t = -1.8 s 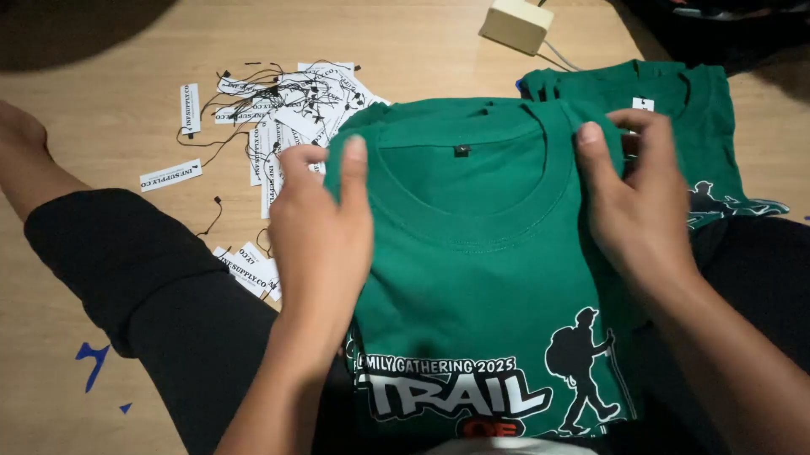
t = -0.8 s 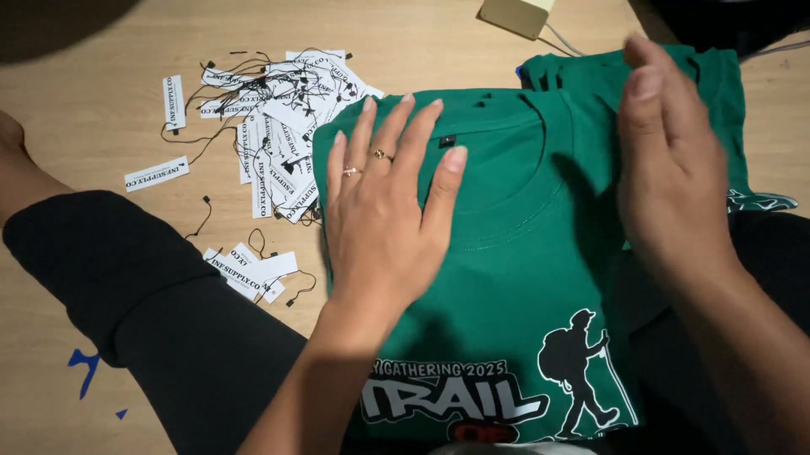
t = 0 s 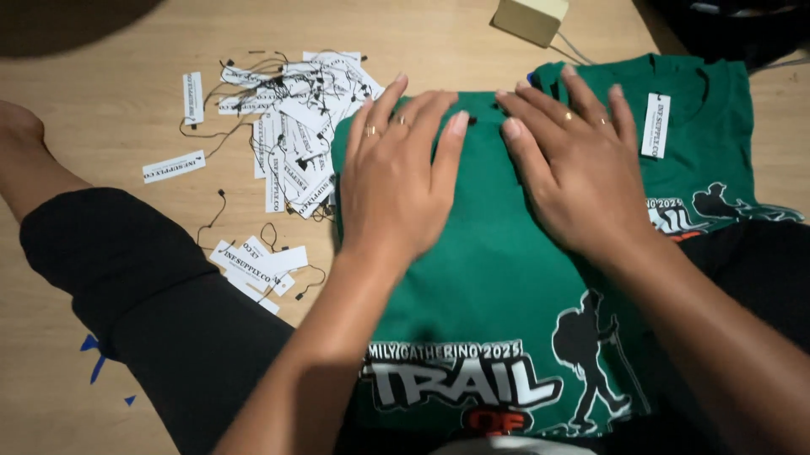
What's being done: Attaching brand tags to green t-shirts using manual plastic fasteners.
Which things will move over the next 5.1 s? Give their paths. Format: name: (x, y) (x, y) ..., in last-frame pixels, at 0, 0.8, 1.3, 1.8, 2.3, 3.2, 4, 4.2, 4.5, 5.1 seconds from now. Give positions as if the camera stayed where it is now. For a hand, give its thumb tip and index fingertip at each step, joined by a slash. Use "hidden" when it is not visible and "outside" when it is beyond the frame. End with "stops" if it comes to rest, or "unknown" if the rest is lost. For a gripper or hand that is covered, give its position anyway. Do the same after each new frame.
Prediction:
white brand tag with black string fastener: (244, 267) (244, 267) (244, 267) (244, 267) (279, 251) (303, 244) hidden hidden hidden hidden
left hand: (458, 122)/(455, 99) (484, 221)/(476, 150) (481, 221)/(476, 156) (288, 274)/(288, 266) (326, 264)/(312, 238) (277, 235)/(279, 234) (400, 127)/(402, 129) (478, 114)/(471, 117) (468, 144)/(454, 127) (473, 157)/(489, 148)
right hand: (511, 130)/(497, 96) (494, 204)/(482, 149) (494, 203)/(483, 157) (501, 200)/(487, 154) (502, 202)/(489, 157) (501, 202)/(487, 159) (484, 152)/(479, 139) (500, 136)/(497, 130) (486, 148)/(485, 141) (489, 154)/(495, 147)

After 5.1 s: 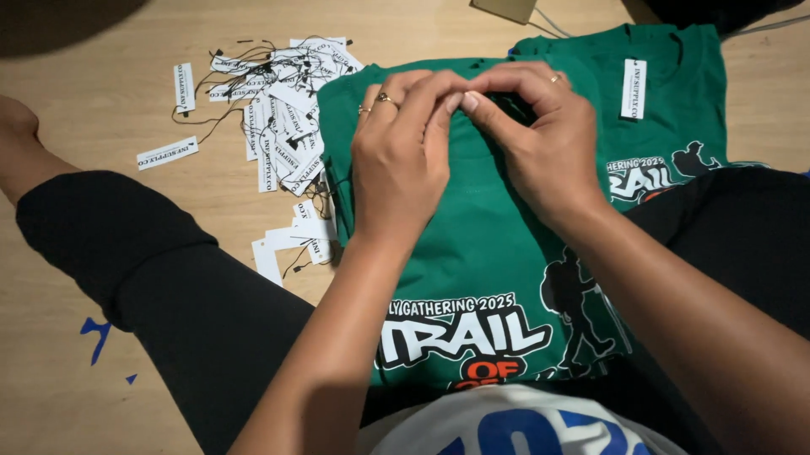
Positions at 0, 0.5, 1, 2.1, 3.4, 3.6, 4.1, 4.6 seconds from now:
left hand: (447, 95)/(462, 85) (448, 92)/(460, 86) (436, 100)/(447, 85) (446, 99)/(453, 98) (449, 91)/(449, 87) (452, 90)/(455, 88) (445, 96)/(448, 94) (454, 99)/(457, 83)

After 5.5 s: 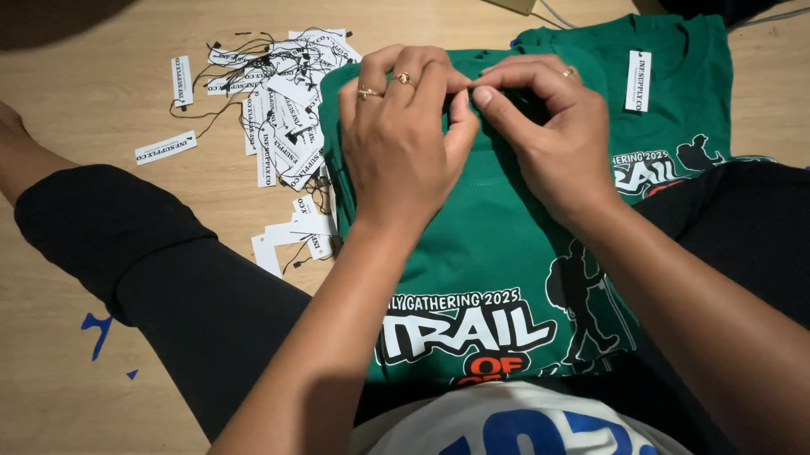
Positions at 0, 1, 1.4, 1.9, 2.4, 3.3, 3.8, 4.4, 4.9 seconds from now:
white brand tag with black string fastener: hidden hidden hidden hidden hidden (303, 209) (481, 220) (476, 212) (465, 204)
left hand: (457, 92)/(456, 91) (461, 96)/(456, 97) (460, 90)/(455, 95) (463, 96)/(454, 94) (458, 92)/(462, 89) (442, 111)/(405, 117) (456, 134)/(454, 119) (470, 111)/(437, 104) (454, 68)/(449, 76)
right hand: (479, 92)/(481, 91) (477, 97)/(479, 91) (476, 92)/(480, 92) (475, 95)/(479, 94) (478, 94)/(479, 94) (539, 59)/(527, 55) (571, 43)/(562, 44) (543, 115)/(520, 120) (519, 75)/(531, 97)

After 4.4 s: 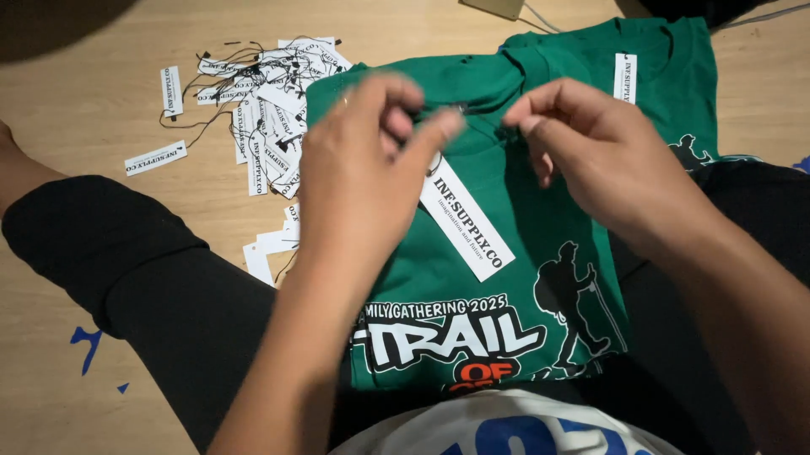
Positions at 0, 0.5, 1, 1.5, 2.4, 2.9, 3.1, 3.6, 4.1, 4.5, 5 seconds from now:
white brand tag with black string fastener: (464, 217) (455, 210) (472, 184) (470, 187) (437, 187) (422, 180) (427, 181) (423, 177) (416, 173) (420, 168) (427, 169)
left hand: (454, 118)/(422, 112) (440, 75)/(435, 83) (450, 78)/(447, 71) (460, 88)/(449, 91) (485, 168)/(462, 152) (486, 166)/(468, 159) (484, 164)/(467, 161) (481, 145)/(468, 128) (438, 72)/(435, 73) (445, 66)/(432, 71) (433, 138)/(403, 164)
right hand: (528, 120)/(506, 126) (504, 81)/(517, 102) (510, 43)/(525, 59) (485, 79)/(494, 91) (497, 171)/(474, 143) (474, 151)/(477, 138) (517, 163)/(489, 166) (491, 225)/(500, 191) (460, 197)/(485, 174) (450, 203)/(483, 211) (455, 215)/(491, 210)

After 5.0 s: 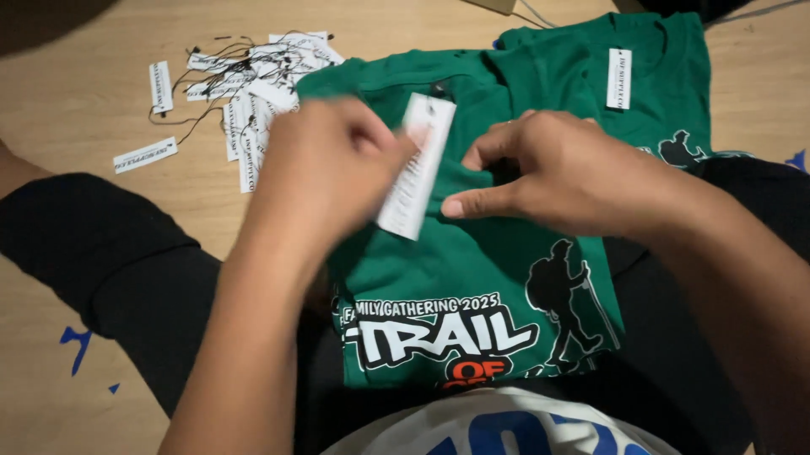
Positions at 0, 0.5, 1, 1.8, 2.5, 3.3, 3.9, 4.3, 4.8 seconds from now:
green printed t-shirt: (461, 221) (457, 222) (457, 222) (457, 221) (457, 220) (455, 222) (460, 227) (475, 251) (469, 259)
white brand tag with black string fastener: (416, 166) (429, 145) (432, 149) (432, 149) (432, 149) (432, 160) (431, 157) (436, 172) (445, 193)
left hand: (424, 134)/(394, 161) (425, 115)/(419, 142) (435, 122)/(396, 156) (299, 114)/(306, 119) (368, 126)/(341, 76) (354, 231)/(327, 237) (394, 301)/(370, 346) (381, 275)/(364, 244) (371, 241)/(291, 173)
right hand: (446, 212)/(483, 207) (455, 233)/(463, 199) (521, 127)/(517, 102) (582, 70)/(569, 99) (554, 108)/(562, 44) (579, 192)/(592, 193) (563, 261)/(543, 254) (584, 237)/(557, 241) (580, 215)/(582, 153)

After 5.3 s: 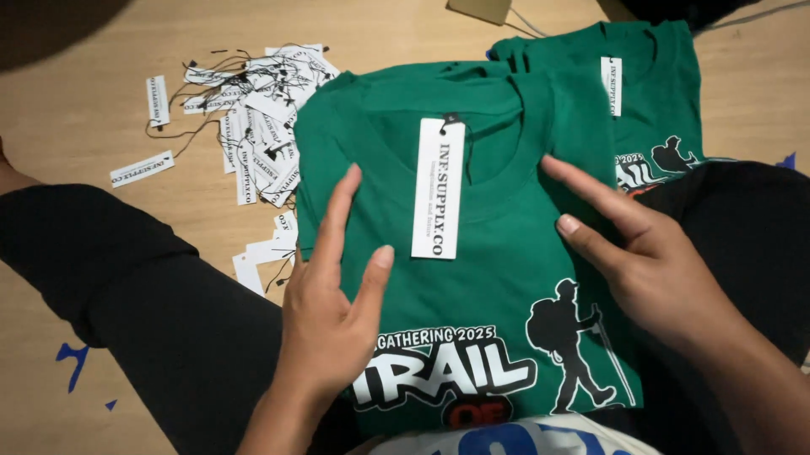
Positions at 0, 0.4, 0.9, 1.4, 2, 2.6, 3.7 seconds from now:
green printed t-shirt: (466, 255) (578, 180) (666, 85) (632, 108) (655, 103) (671, 93) (671, 93)
white brand tag with black string fastener: (438, 188) (559, 119) (647, 42) (623, 66) (649, 57) (658, 60) (658, 60)
stack of folded green t-shirts with tags: (614, 118) (614, 118) (614, 118) (623, 110) (647, 104) (654, 103) (654, 103)
left hand: (383, 251)/(351, 174) (500, 191)/(480, 83) (586, 105)/(592, 14) (579, 137)/(525, 94) (591, 159)/(552, 119) (698, 117)/(670, 56) (455, 93)/(452, 95)
right hand: (564, 226)/(549, 160) (673, 161)/(675, 89) (742, 63)/(737, 16) (688, 100)/(725, 57) (708, 123)/(755, 67) (733, 125)/(749, 104) (489, 126)/(473, 80)

